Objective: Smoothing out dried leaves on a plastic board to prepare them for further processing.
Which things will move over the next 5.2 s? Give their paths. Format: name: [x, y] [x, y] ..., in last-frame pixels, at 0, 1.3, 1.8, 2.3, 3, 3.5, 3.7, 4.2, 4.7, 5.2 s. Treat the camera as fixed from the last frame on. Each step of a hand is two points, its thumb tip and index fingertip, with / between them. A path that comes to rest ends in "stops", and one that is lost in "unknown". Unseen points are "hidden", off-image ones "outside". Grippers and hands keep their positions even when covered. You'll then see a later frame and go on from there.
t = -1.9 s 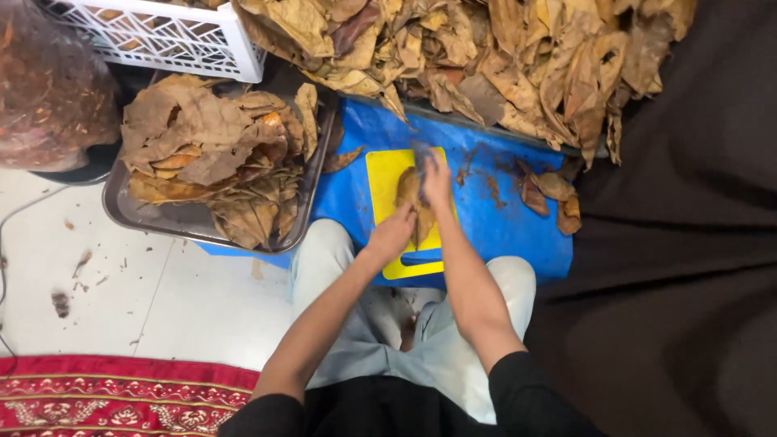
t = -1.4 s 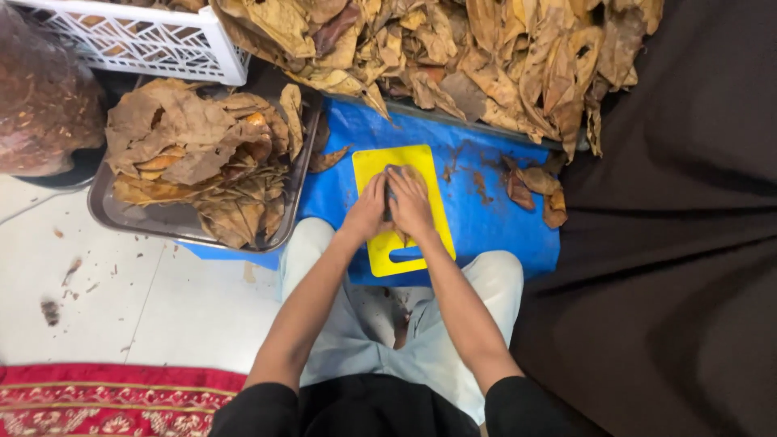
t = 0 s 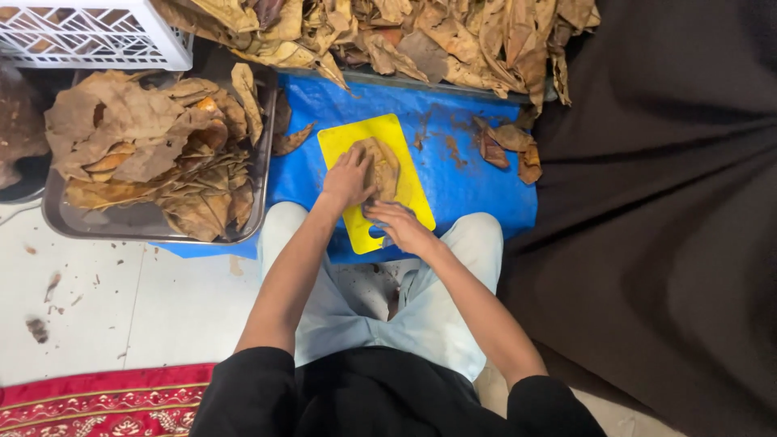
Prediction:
small blue-grey cloth: [382, 221] [382, 160] [417, 174] [435, 186] [435, 186] [425, 182] [387, 188] [389, 176] [376, 159] [396, 171]
left hand: [376, 188]/[370, 154] [386, 209]/[374, 172] [382, 209]/[371, 169] [380, 206]/[375, 171] [377, 203]/[380, 177] [380, 202]/[382, 168] [373, 201]/[379, 169] [380, 206]/[370, 160] stops
right hand: [380, 227]/[365, 213] [388, 170]/[371, 145] [415, 181]/[408, 152] [382, 177]/[387, 167] [390, 178]/[395, 176] [420, 187]/[428, 165] [389, 204]/[380, 178] [390, 181]/[383, 160] [380, 158]/[364, 143] [394, 175]/[389, 158]

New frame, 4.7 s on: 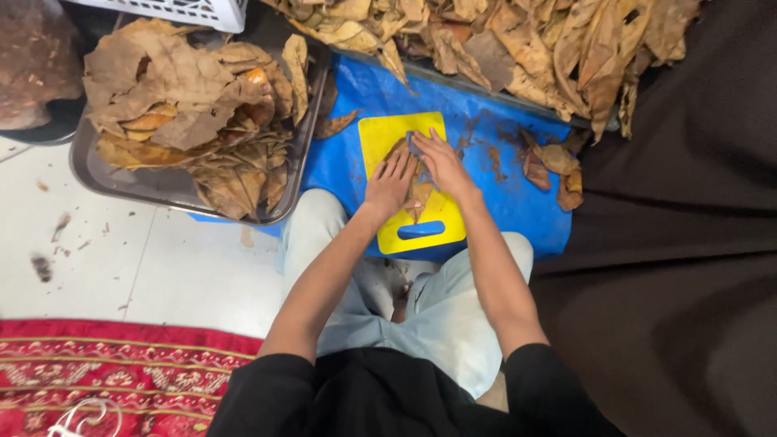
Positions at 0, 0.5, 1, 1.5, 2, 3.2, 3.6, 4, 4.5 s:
dried tan leaf: [410, 177] [411, 174] [412, 174] [417, 179] [418, 148] [416, 171] [409, 176] [408, 174] [409, 181]
small blue-grey cloth: [419, 154] [437, 171] [480, 188] [486, 199] [486, 199] [486, 199] [478, 198] [442, 172] [419, 176]
left hand: [419, 202]/[413, 157] [418, 206]/[413, 158] [417, 189]/[413, 161] [400, 174]/[427, 125] [395, 144]/[408, 138] [402, 191]/[407, 165] [404, 195]/[413, 171] [412, 204]/[408, 165] [414, 210]/[404, 160]
right hand: [423, 155]/[410, 136] [435, 176]/[433, 157] [469, 184]/[486, 168] [414, 181]/[426, 176] [450, 166]/[437, 145] [394, 213]/[415, 183] [445, 200]/[463, 179] [439, 192]/[439, 163] [418, 181]/[409, 158]

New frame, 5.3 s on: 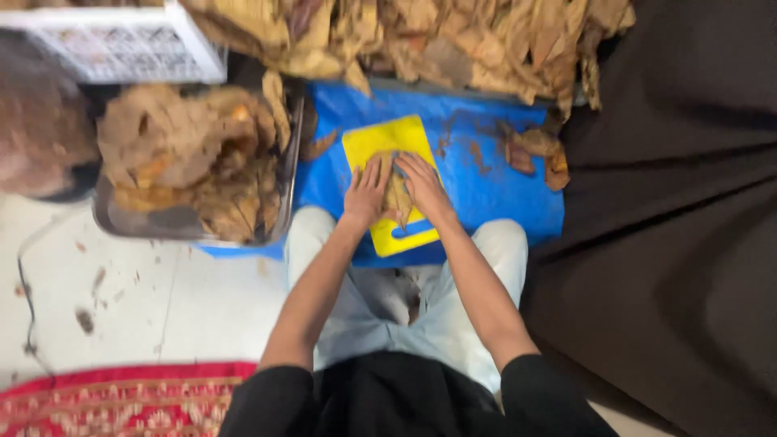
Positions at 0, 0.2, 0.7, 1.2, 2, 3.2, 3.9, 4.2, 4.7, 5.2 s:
dried tan leaf: [392, 187] [394, 184] [393, 188] [392, 187] [398, 182] [393, 186] [404, 186] [403, 186] [400, 190] [411, 195]
small blue-grey cloth: [407, 174] [422, 162] [402, 176] [402, 180] [424, 229] [404, 168] [449, 153] [397, 187] [404, 178] [465, 172]
left hand: [402, 216]/[387, 165] [401, 219]/[389, 168] [401, 217]/[389, 170] [403, 218]/[389, 173] [405, 215]/[392, 165] [396, 214]/[407, 195] [388, 209]/[405, 197] [384, 207]/[396, 187] stops
right hand: [408, 180]/[395, 160] [425, 167]/[415, 148] [405, 181]/[396, 157] [403, 193]/[392, 167] [421, 242]/[404, 223] [410, 182]/[396, 161] [453, 158]/[448, 131] [410, 192]/[394, 175] [412, 185]/[396, 166] [475, 170]/[475, 157]

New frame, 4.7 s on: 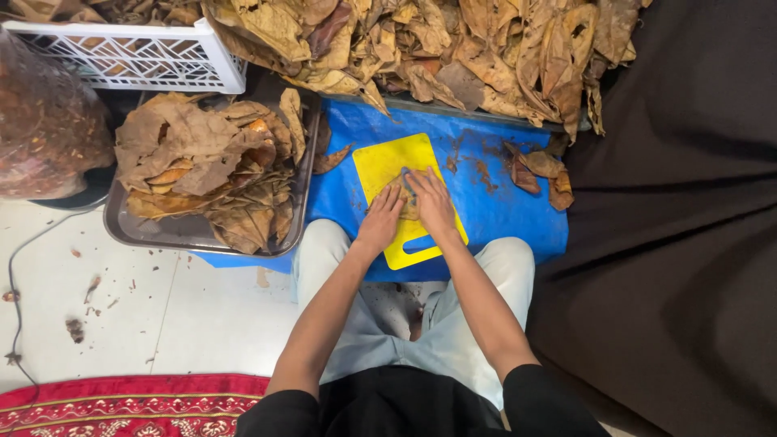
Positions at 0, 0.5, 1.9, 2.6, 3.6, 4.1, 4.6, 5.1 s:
dried tan leaf: [409, 198] [420, 203] [416, 194] [422, 203] [425, 209] [413, 209] stops
small blue-grey cloth: [414, 187] [474, 182] [441, 178] [405, 198] [477, 185] [432, 202] [409, 194] [410, 173]
left hand: [393, 216]/[405, 198] [390, 216]/[405, 201] [398, 216]/[400, 195] [411, 218]/[403, 206] [407, 213]/[407, 208] [410, 229]/[416, 209] [428, 245]/[416, 222] [428, 248]/[416, 219]
right hand: [421, 194]/[406, 174] [484, 180]/[485, 168] [442, 186]/[431, 167] [417, 208]/[396, 189] [481, 197]/[472, 169] [444, 206]/[433, 190] [419, 210]/[401, 194] [413, 183]/[396, 168]

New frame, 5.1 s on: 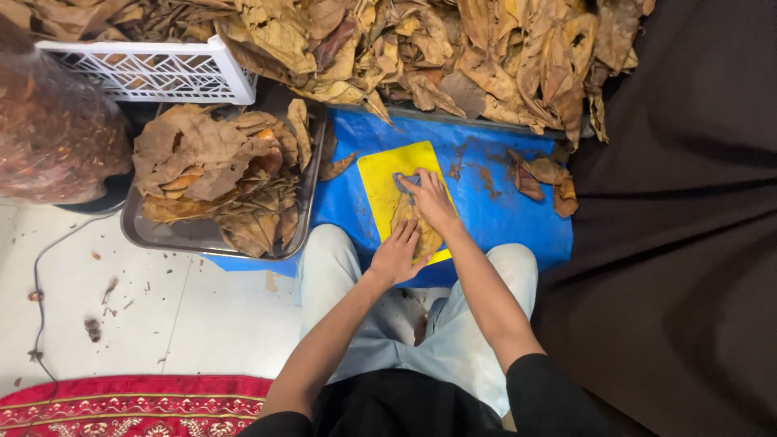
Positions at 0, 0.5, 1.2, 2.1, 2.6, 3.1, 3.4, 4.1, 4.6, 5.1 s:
dried tan leaf: [414, 225] [416, 222] [410, 224] [411, 223] [409, 225] [414, 221] [418, 218] [424, 204] [427, 208] [430, 208]
small blue-grey cloth: [412, 185] [432, 198] [414, 193] [414, 199] [415, 205] [416, 252] [425, 253] [416, 195] [473, 191] [502, 219]
left hand: [430, 259]/[418, 230] [420, 244]/[418, 233] [415, 246]/[415, 231] [395, 202]/[398, 191] [399, 207]/[400, 184] [403, 208]/[404, 181] [403, 211]/[408, 194] [404, 219]/[400, 200] [405, 210]/[401, 202] [400, 214]/[410, 183]
right hand: [415, 195]/[398, 180] [435, 203]/[420, 187] [416, 195]/[402, 184] [413, 214]/[402, 191] [406, 214]/[404, 209] [408, 254]/[408, 254] [423, 255]/[419, 254] [415, 208]/[405, 188] [465, 192]/[465, 178] [454, 212]/[467, 187]

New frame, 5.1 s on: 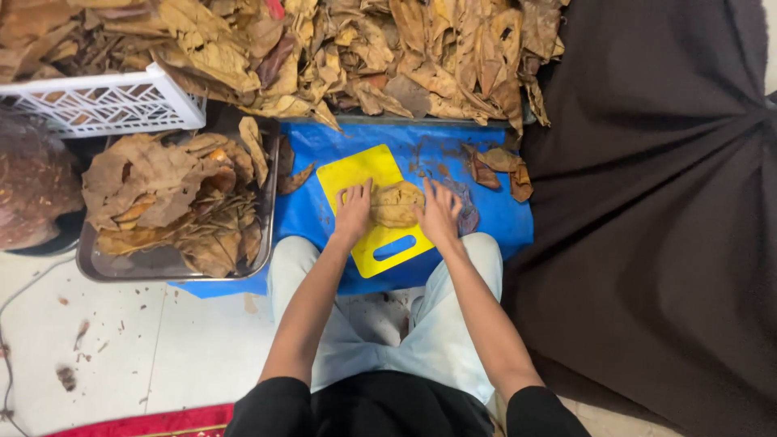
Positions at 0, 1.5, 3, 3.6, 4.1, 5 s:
dried tan leaf: [393, 204] [377, 209] [377, 210] [381, 212] [380, 207] [384, 200]
small blue-grey cloth: [463, 206] [407, 196] [383, 214] [398, 212] [393, 214] [450, 200]
left hand: [365, 214]/[371, 182] [374, 226]/[377, 202] [370, 203]/[374, 196] [372, 210]/[378, 192] [372, 206]/[381, 190] [375, 201]/[359, 175]
right hand: [416, 205]/[426, 179] [409, 211]/[406, 187] [377, 224]/[371, 209] [410, 229]/[389, 209] [406, 225]/[389, 212] [394, 206]/[400, 198]

